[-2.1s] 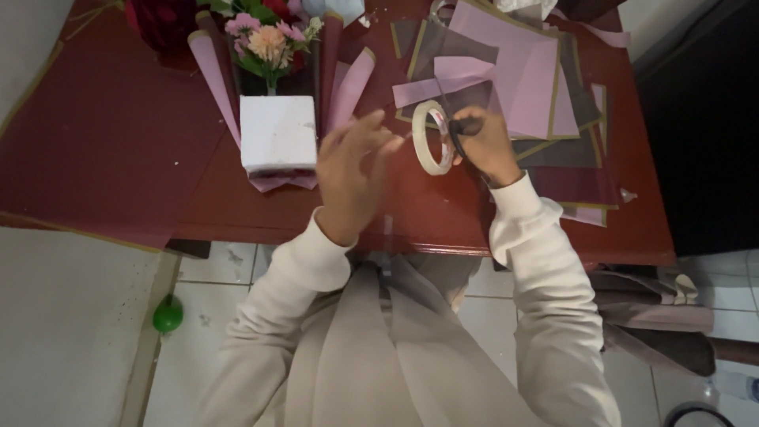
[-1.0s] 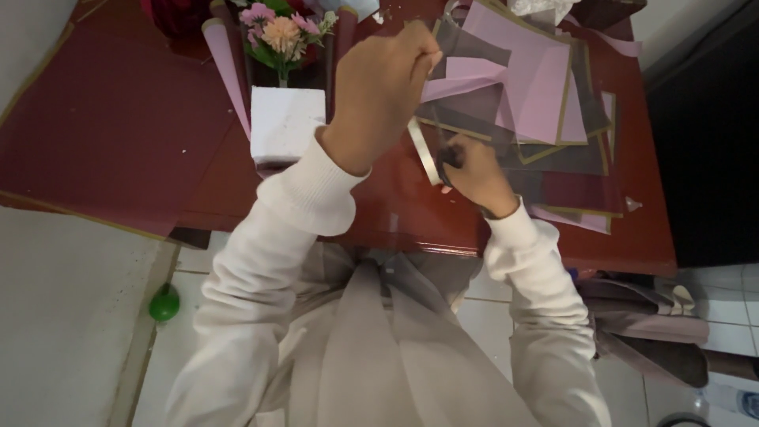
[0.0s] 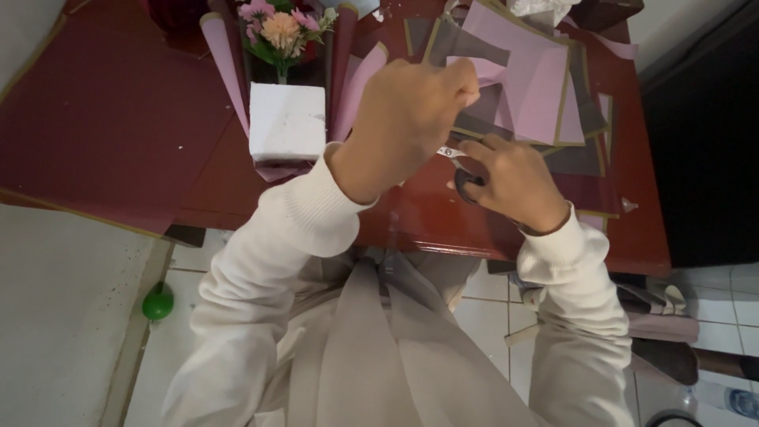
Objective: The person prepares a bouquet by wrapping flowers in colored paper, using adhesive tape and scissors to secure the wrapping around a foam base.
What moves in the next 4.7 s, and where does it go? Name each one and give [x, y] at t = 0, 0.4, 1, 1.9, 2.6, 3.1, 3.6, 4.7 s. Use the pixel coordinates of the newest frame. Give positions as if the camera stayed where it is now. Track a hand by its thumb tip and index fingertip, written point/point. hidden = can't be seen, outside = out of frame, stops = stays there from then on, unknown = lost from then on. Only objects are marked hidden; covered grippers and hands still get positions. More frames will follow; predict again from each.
roll of clear tape: hidden hidden [405, 160] [415, 150] [421, 139] [405, 150] [420, 145] [420, 160]
black-handled scissors: [460, 163] [460, 158] [457, 153] [467, 142] [478, 134] [473, 154] hidden [473, 155]
strip of clear tape: hidden hidden hidden [364, 255] [364, 235] [369, 222] stops
left hand: [436, 93]/[446, 107] [426, 98]/[444, 107] [433, 68]/[437, 83] [367, 239]/[368, 222] [369, 224]/[373, 183] [363, 189]/[362, 178] [404, 208]/[411, 184] [391, 279]/[402, 287]
right hand: [468, 180]/[459, 146] [468, 172]/[456, 143] [469, 169]/[460, 144] [476, 169]/[468, 135] [483, 161]/[482, 125] [479, 179]/[477, 137] [433, 153]/[414, 133] [485, 179]/[496, 149]

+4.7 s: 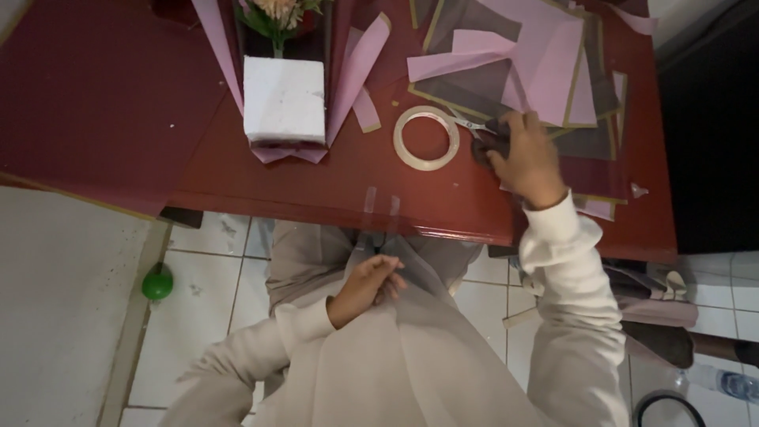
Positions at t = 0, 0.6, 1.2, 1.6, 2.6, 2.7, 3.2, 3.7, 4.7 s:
black-handled scissors: [479, 130] [504, 126] [439, 246] [447, 255] [442, 244] [437, 243] [436, 242] [477, 191] [478, 169]
left hand: [393, 259]/[403, 267] [386, 253]/[400, 260] [385, 253]/[401, 263] [388, 256]/[404, 264] [392, 259]/[408, 268] [392, 259]/[407, 268] [392, 262]/[406, 272] [390, 257]/[402, 269] [294, 140]/[246, 120]
right hand: [491, 156]/[503, 124] [518, 148]/[501, 124] [446, 283]/[428, 252] [446, 273]/[440, 262] [437, 263]/[443, 246] [435, 261]/[442, 247] [435, 261]/[441, 247] [494, 215]/[477, 190] [389, 117]/[385, 105]

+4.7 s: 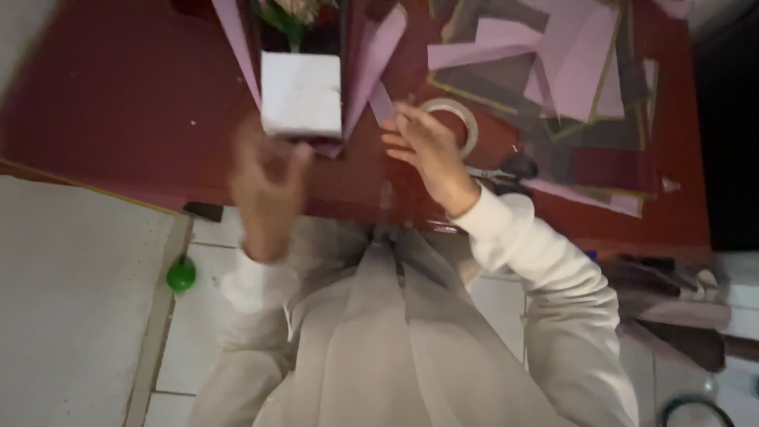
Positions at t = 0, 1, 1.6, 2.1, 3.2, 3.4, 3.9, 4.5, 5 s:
paper-wrapped bouquet with foam base: [300, 58] [283, 33] [299, 49] [314, 50] [337, 72] [330, 64] [320, 65] [338, 68] [345, 77]
left hand: [307, 145]/[260, 124] [288, 98]/[274, 79] [313, 132]/[290, 80] [336, 134]/[321, 87] [351, 161]/[334, 113] [356, 161]/[325, 102] [342, 161]/[311, 97] [361, 168]/[330, 106] [379, 186]/[338, 117]
right hand: [404, 119]/[400, 106] [328, 91]/[397, 23] [359, 119]/[461, 36] [378, 114]/[478, 44] [430, 84]/[517, 32] [420, 113]/[500, 59] [434, 111]/[520, 59] [383, 166]/[515, 73] [389, 163]/[510, 83]

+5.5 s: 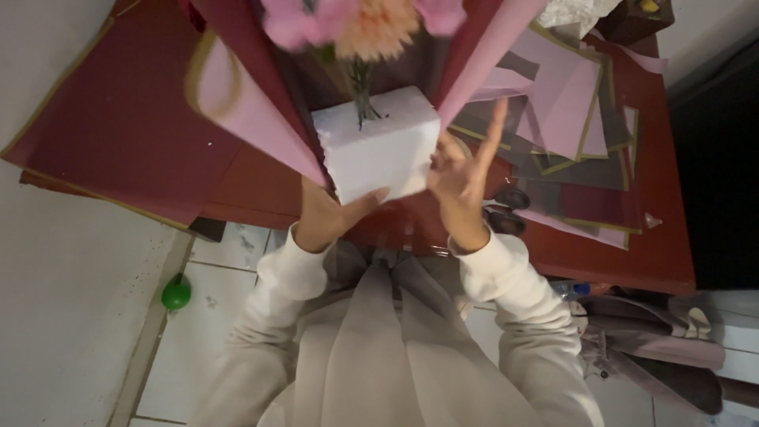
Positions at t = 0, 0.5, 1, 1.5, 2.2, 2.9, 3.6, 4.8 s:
paper-wrapped bouquet with foam base: [372, 114] [437, 148] [421, 174] [417, 179] [416, 177] [416, 178] [416, 177] [300, 42]
left hand: [387, 195]/[357, 137] [362, 156]/[367, 147] [365, 138]/[407, 208] [387, 167]/[415, 218] [387, 175]/[420, 220] [384, 163]/[420, 219] [387, 174]/[419, 222] [327, 133]/[288, 80]
right hand: [446, 196]/[502, 108] [536, 96]/[548, 67] [503, 141]/[507, 137] [417, 156]/[416, 129] [420, 157]/[419, 157] [418, 162]/[421, 154] [418, 144]/[454, 103] [429, 134]/[447, 64]

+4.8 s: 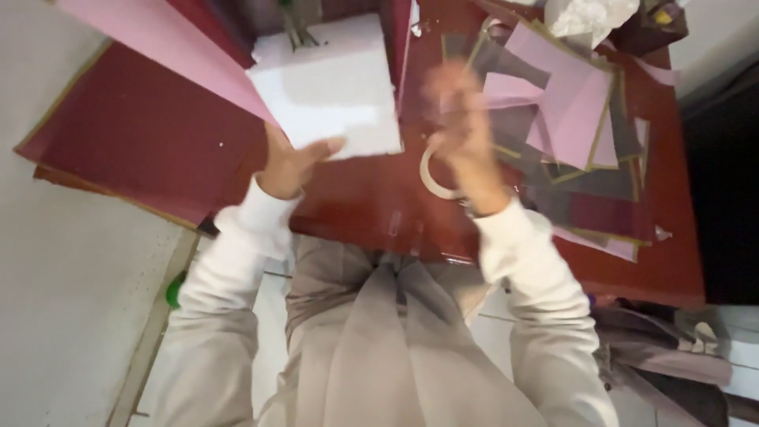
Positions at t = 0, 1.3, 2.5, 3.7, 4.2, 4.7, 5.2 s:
paper-wrapped bouquet with foam base: [315, 45] [355, 67] [346, 112] [348, 121] stops
strip of clear tape: hidden hidden hidden [420, 226] [425, 135] [421, 144] [425, 130]
left hand: [339, 136]/[301, 82] [389, 152]/[331, 103] [390, 190]/[415, 137] [389, 192]/[412, 137] [399, 190]/[403, 136] stops
right hand: [442, 140]/[462, 71] [397, 140]/[427, 97] [395, 174]/[423, 140] [424, 231]/[422, 234] [428, 135]/[431, 137] [419, 147]/[422, 147] [433, 117]/[431, 124]

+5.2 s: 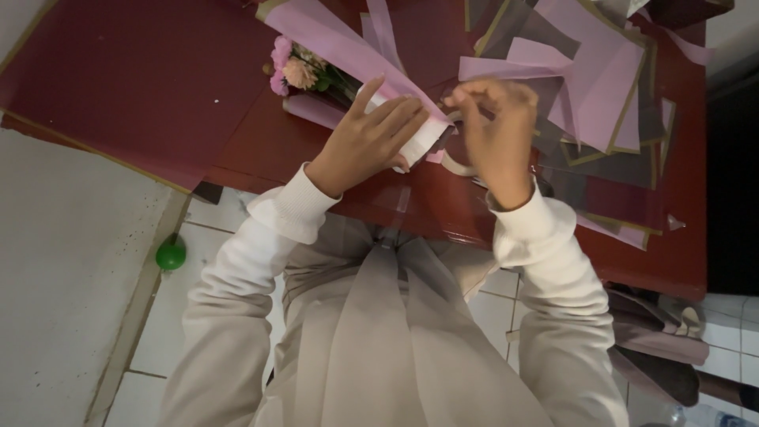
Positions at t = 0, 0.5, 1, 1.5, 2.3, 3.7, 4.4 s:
paper-wrapped bouquet with foam base: [355, 87] [354, 89] [354, 88] [353, 88] [354, 91] [390, 57] [434, 76]
strip of clear tape: [445, 103] [434, 114] [434, 115] [434, 114] [437, 109] hidden hidden
left hand: [404, 168]/[422, 112] [407, 166]/[424, 111] [407, 167]/[423, 111] [405, 164]/[419, 114] [408, 170]/[434, 122] [388, 174]/[291, 123] [433, 175]/[382, 90]
right hand: [456, 89]/[453, 97] [434, 114]/[437, 116] [434, 120]/[435, 118] [428, 136]/[428, 131] [447, 108]/[448, 92] [454, 122]/[476, 91] [454, 164]/[471, 114]

